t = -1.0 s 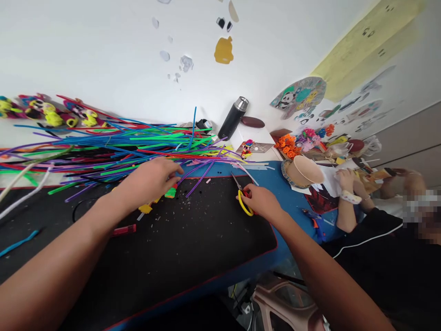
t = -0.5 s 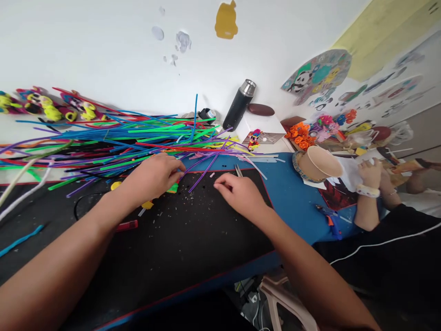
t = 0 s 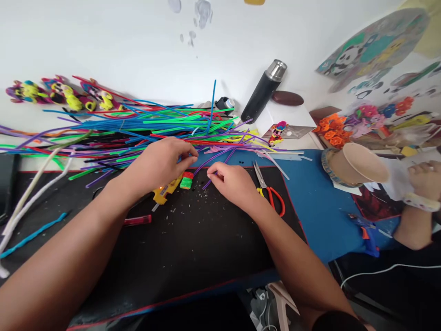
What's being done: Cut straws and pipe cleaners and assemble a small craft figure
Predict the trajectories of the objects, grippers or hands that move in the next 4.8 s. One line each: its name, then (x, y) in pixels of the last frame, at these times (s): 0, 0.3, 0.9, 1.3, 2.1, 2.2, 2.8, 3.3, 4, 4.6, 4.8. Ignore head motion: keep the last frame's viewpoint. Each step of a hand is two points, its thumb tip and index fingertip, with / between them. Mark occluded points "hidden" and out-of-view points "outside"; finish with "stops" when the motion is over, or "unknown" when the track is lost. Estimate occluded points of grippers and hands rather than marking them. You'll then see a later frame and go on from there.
tiny black pipe cleaner piece: hidden hidden hidden (203, 179) (204, 166) (203, 165) hidden hidden hidden hidden hidden
left hand: (195, 158)/(194, 160) (197, 159)/(195, 162) (199, 163)/(198, 167) (198, 164)/(200, 167) (208, 164)/(196, 172) (206, 165)/(196, 172) (206, 167)/(198, 175) (215, 186)/(213, 189) (215, 182)/(214, 183) (215, 183)/(214, 186) (217, 179)/(212, 182)
right hand: (210, 176)/(208, 176) (207, 183)/(203, 183) (205, 182)/(203, 184) (204, 181)/(203, 182) (198, 167)/(205, 170) (198, 168)/(204, 171) (221, 145)/(222, 151) (220, 159)/(219, 161) stops

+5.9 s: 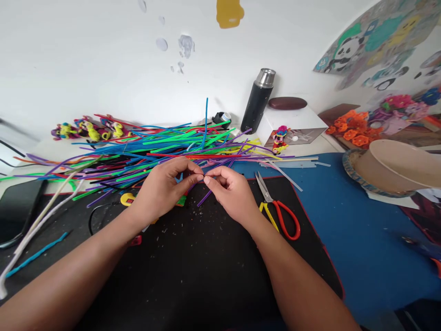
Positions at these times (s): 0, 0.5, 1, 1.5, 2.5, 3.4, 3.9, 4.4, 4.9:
tiny black pipe cleaner piece: (204, 177) (205, 177) (205, 177) (204, 177) (204, 177) (194, 170) (192, 170) stops
left hand: (203, 174)/(199, 177) (205, 175)/(202, 179) (209, 177)/(202, 178) (203, 177)/(199, 179) (205, 178)/(200, 181) (198, 169)/(192, 175) (199, 173)/(191, 177) (198, 170)/(190, 177) (193, 170)/(188, 176)
right hand: (204, 178)/(204, 180) (205, 180)/(206, 182) (204, 177)/(209, 180) (202, 179)/(206, 182) (203, 178)/(207, 183) (203, 174)/(212, 187) (258, 208)/(259, 200) (274, 223)/(274, 209) (278, 225)/(275, 212)

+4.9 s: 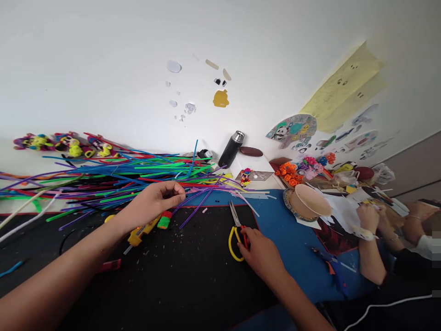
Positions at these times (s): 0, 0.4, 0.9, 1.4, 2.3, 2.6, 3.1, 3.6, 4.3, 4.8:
red and yellow handled scissors: (238, 228) (240, 228) (217, 221) (185, 212) (182, 216) (181, 222) stops
tiny black pipe cleaner piece: (186, 195) (185, 194) hidden hidden (162, 184) (163, 189) (167, 194) (170, 193) stops
left hand: (191, 197)/(181, 201) (189, 197)/(182, 200) (199, 212)/(195, 210) (190, 197)/(185, 199) (165, 189)/(159, 190) (165, 195)/(159, 196) (168, 199)/(162, 202) stops
right hand: (243, 243)/(241, 233) (241, 242)/(244, 239) (219, 236)/(225, 236) (193, 216)/(184, 217) (197, 223)/(168, 219) (175, 226)/(169, 224) (170, 229)/(169, 229) (171, 228)/(171, 228) (171, 229)/(173, 229) (171, 229)/(176, 231)

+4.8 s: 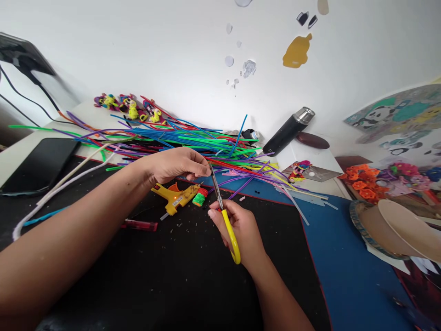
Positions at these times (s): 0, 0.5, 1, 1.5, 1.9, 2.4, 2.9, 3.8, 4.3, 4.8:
red and yellow handled scissors: (223, 209) (228, 203) (227, 205) (227, 210) (224, 212) (225, 213) (225, 212) (226, 212) (236, 206) (245, 203)
tiny black pipe cleaner piece: (212, 171) (214, 168) (213, 167) (205, 162) (210, 167) (215, 172) (217, 171) (218, 174) (224, 175) (233, 193)
left hand: (212, 179)/(200, 179) (216, 174)/(207, 176) (215, 174)/(205, 174) (205, 172)/(197, 173) (210, 174)/(202, 175) (216, 179)/(208, 179) (220, 179)/(209, 179) (220, 179)/(210, 180) (228, 181)/(216, 180) (244, 197)/(227, 195)
right hand: (207, 210)/(209, 213) (220, 201)/(211, 204) (229, 214)/(209, 200) (230, 208)/(209, 206) (209, 211)/(208, 212) (209, 210)/(209, 215) (209, 209)/(212, 217) (209, 210)/(217, 220) (222, 198)/(221, 206) (231, 194)/(229, 199)

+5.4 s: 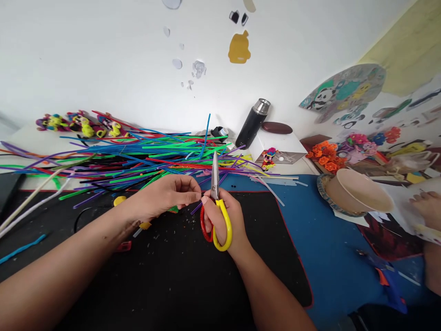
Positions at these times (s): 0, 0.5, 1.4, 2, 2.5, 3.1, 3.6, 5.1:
red and yellow handled scissors: (215, 200) (214, 200) (212, 201) (214, 200) (206, 204) (204, 205) (203, 207) (202, 209)
tiny black pipe cleaner piece: (202, 196) (201, 197) (199, 199) (197, 189) (188, 171) (194, 176) (197, 180) (196, 182)
left hand: (206, 199)/(197, 200) (204, 203)/(198, 202) (202, 203)/(197, 203) (201, 194)/(193, 194) (192, 174)/(184, 174) (202, 180)/(190, 180) (201, 182)/(192, 182) (199, 184)/(191, 187)
right hand: (200, 196)/(203, 200) (200, 198)/(203, 201) (197, 201)/(201, 203) (203, 193)/(197, 201) (224, 200)/(186, 199) (196, 201)/(191, 212) (191, 204)/(191, 214) (185, 206)/(196, 221)

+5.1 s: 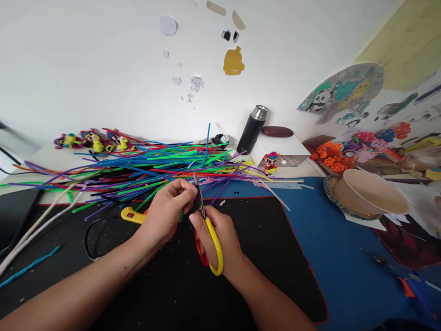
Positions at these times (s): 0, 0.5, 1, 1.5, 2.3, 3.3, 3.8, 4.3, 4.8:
tiny black pipe cleaner piece: (197, 190) (190, 184) (188, 182) (188, 183) (195, 192) stops
left hand: (200, 192)/(192, 196) (194, 185)/(185, 188) (192, 183)/(183, 187) (192, 183)/(183, 186) (197, 190)/(189, 192) (198, 191)/(190, 192) stops
right hand: (187, 215)/(199, 229) (212, 196)/(182, 217) (222, 206)/(181, 211) (221, 210)/(177, 213) (190, 215)/(192, 222) (187, 217)/(193, 226) stops

